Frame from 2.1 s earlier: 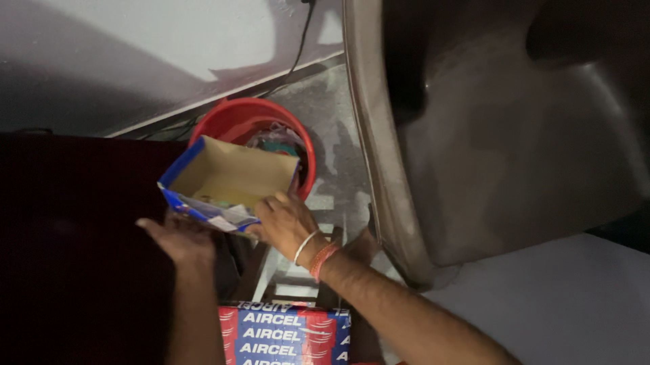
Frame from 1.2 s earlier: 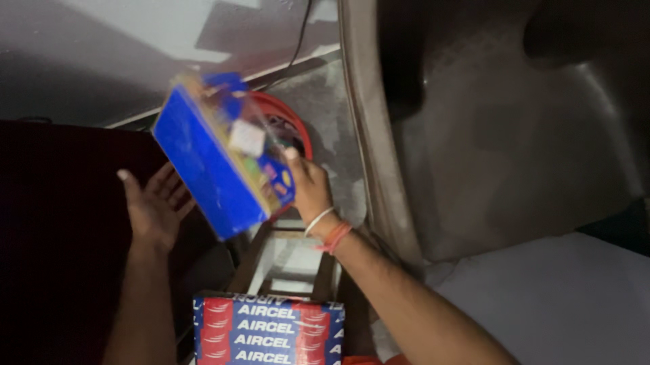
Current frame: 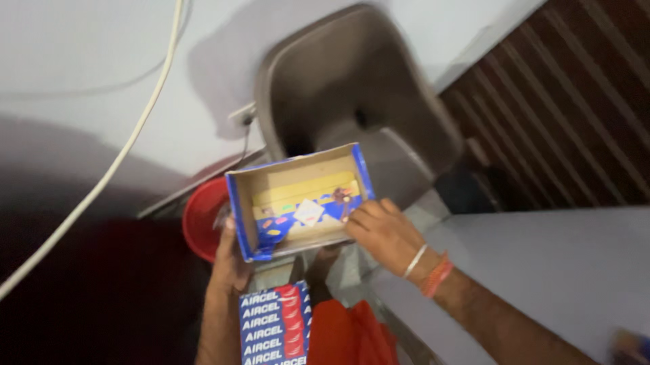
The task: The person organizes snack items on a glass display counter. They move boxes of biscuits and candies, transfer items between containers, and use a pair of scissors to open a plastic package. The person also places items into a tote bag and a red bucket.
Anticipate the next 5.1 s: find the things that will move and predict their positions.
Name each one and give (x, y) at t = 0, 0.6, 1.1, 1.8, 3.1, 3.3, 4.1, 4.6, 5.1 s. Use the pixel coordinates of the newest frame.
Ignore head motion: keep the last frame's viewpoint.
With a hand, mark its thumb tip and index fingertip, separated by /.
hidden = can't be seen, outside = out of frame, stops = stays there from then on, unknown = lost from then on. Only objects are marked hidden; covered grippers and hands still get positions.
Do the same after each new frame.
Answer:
empty blue cardboard display box: (300, 201) (285, 202) (340, 208) outside outside stops
blue cardboard box of blue snack packets: hidden (226, 312) (226, 312) (226, 312) (226, 312) (464, 327) outside (474, 348) (467, 318)
left hand: (225, 221)/(250, 207) (250, 208)/(261, 172) (284, 192)/(311, 177) (490, 281)/(509, 247) (474, 325)/(504, 325) (468, 254)/(489, 223) (493, 245)/(500, 261) (466, 232)/(472, 221) (458, 236)/(489, 233)
right hand: (360, 236)/(351, 229) (340, 222)/(343, 195) (413, 250)/(433, 218) outside outside outside (491, 341)/(524, 328) (495, 340)/(525, 329) (430, 337)/(457, 322)

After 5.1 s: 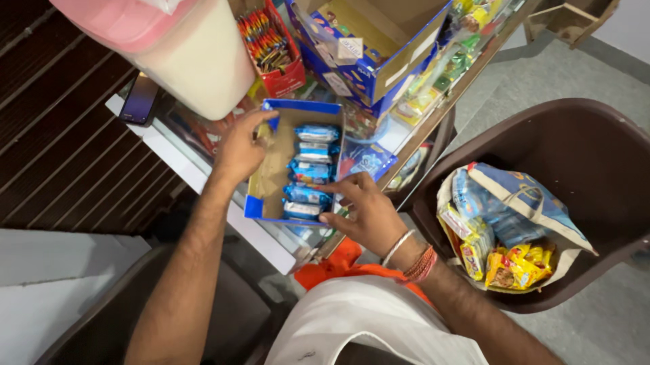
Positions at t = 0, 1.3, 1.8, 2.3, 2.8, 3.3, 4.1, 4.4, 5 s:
blue cardboard box of blue snack packets: (297, 162) (308, 175) (311, 172) (313, 171) (309, 173) (309, 170) (309, 177) (297, 175) (290, 186)
left hand: (263, 141)/(273, 114) (261, 167)/(269, 139) (260, 163)/(259, 152) (259, 156)/(260, 144) (298, 186)/(286, 157) (312, 209)/(299, 153) (339, 225)/(323, 162) (319, 218)/(301, 167) (319, 221)/(303, 173)
right hand: (323, 220)/(323, 189) (333, 233)/(326, 210) (345, 217)/(343, 209) (341, 217)/(339, 207) (327, 153)/(315, 128) (333, 198)/(311, 155) (367, 210)/(337, 165) (355, 199)/(309, 165) (343, 195)/(322, 189)

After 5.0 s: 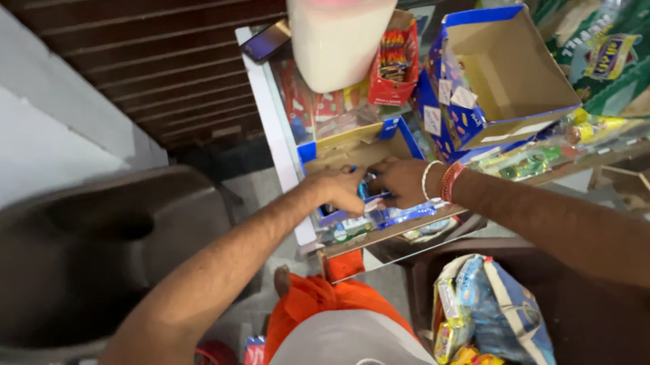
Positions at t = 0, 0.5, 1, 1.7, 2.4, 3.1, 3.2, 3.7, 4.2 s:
blue cardboard box of blue snack packets: (361, 170) (351, 171) (286, 166) (122, 220) (34, 258) (16, 245) outside (66, 243) (86, 104)
left hand: (356, 216)/(361, 171) (354, 212)/(358, 178) (322, 213)/(301, 172) (92, 247)/(111, 234) outside/(7, 249) outside outside (18, 222)/(44, 239) (129, 180)/(117, 146)
right hand: (385, 208)/(369, 193) (388, 197)/(369, 190) (339, 163)/(325, 165) (134, 194)/(122, 192) (56, 214)/(40, 240) (59, 209)/(51, 229) (41, 198)/(35, 217) (92, 219)/(90, 236) (184, 125)/(159, 125)

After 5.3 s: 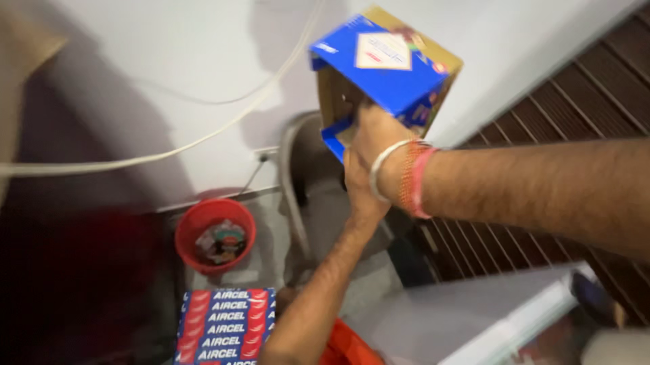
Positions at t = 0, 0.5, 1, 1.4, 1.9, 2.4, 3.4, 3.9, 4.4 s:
blue cardboard box of blue snack packets: (384, 86) outside outside outside (571, 64) (452, 318) (461, 333) (465, 336) (463, 328)
left hand: (406, 163)/(384, 130) (413, 56)/(376, 37) (408, 33)/(369, 16) (459, 14)/outside (542, 153)/(584, 115) (416, 350)/(430, 344) (421, 353)/(448, 331) (430, 359)/(455, 336) outside
right hand: (392, 159)/(391, 136) (386, 85)/(384, 57) (370, 14)/outside outside (634, 142)/(610, 117) outside/(450, 349) (475, 341)/(473, 317) (465, 350)/(464, 332) outside

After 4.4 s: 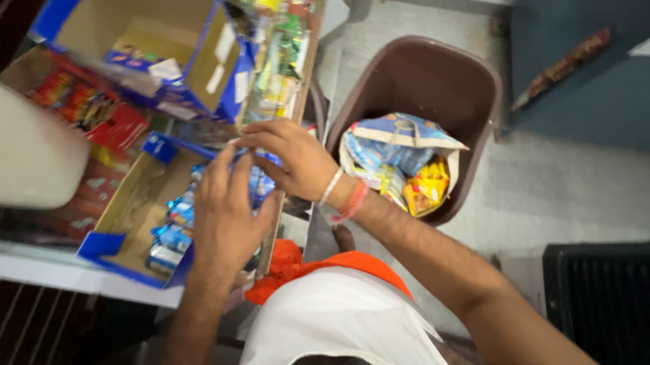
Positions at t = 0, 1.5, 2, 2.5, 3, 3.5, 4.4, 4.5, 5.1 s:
blue cardboard box of blue snack packets: (162, 215) (162, 215) (162, 215) (162, 215) (162, 215) (176, 203) (117, 196) (112, 198) (84, 212)
clear plastic pack of blue snack packets: hidden hidden (417, 146) (455, 129) (390, 103) (282, 102) (205, 215) (197, 210) (180, 217)
blue and cream tote bag: (401, 162) (412, 145) (413, 146) (417, 137) (413, 166) stops
left hand: (277, 192)/(249, 149) (390, 127)/(395, 119) (387, 117)/(397, 108) (414, 109)/(418, 95) (369, 94)/(378, 63) (226, 212)/(206, 195) (146, 217)/(140, 211) (133, 213)/(130, 206) (124, 214)/(116, 203)
right hand: (260, 164)/(241, 141) (403, 156)/(411, 153) (415, 148)/(429, 149) (452, 132)/(472, 122) (410, 96)/(404, 52) (301, 91)/(287, 29) (219, 197)/(192, 149) (209, 197)/(178, 149) (190, 200)/(155, 164)

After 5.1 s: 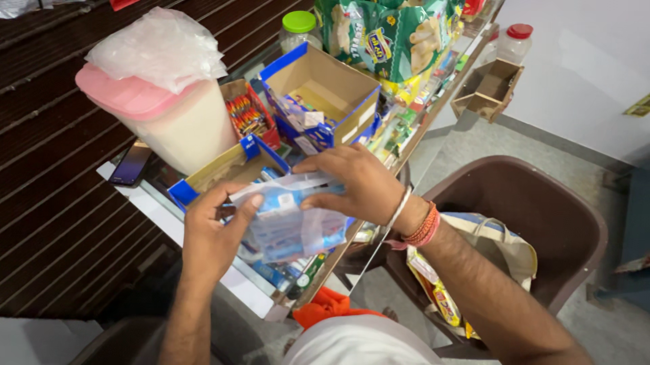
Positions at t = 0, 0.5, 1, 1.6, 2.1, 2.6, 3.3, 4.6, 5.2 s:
clear plastic pack of blue snack packets: (292, 216) (329, 214) (552, 218) outside outside outside outside outside outside
left hand: (259, 197)/(256, 187) (299, 189)/(293, 164) (518, 193)/(509, 187) outside outside outside outside outside outside
right hand: (307, 207)/(300, 172) (378, 175)/(373, 167) (597, 189)/(594, 185) outside outside outside outside outside outside

